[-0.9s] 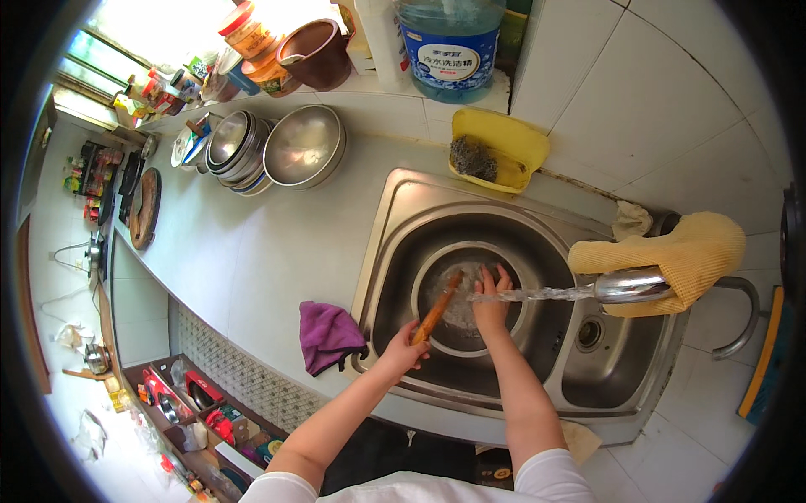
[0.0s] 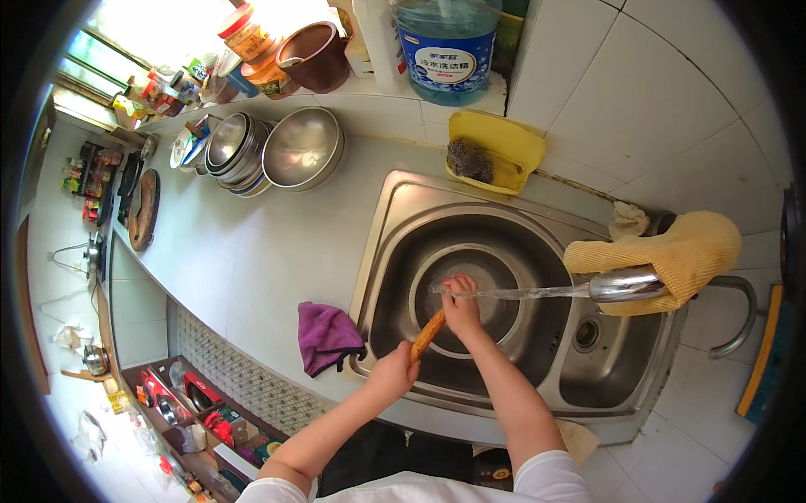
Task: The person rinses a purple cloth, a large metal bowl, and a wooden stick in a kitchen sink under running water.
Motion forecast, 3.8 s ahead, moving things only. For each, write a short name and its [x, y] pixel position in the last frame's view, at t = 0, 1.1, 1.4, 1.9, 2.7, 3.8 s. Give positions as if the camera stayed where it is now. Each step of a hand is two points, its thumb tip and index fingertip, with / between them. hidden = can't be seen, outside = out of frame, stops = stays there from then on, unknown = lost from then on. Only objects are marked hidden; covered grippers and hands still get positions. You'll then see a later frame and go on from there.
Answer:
left hand: [417, 363]/[410, 349] [415, 321]/[441, 321] [417, 324]/[438, 326] [427, 347]/[419, 337] [419, 348]/[434, 364] [421, 343]/[419, 342]
right hand: [445, 289]/[444, 284] [433, 327]/[428, 305] [429, 322]/[423, 304] [446, 308]/[450, 292] [470, 280]/[466, 278] [480, 311]/[489, 294]

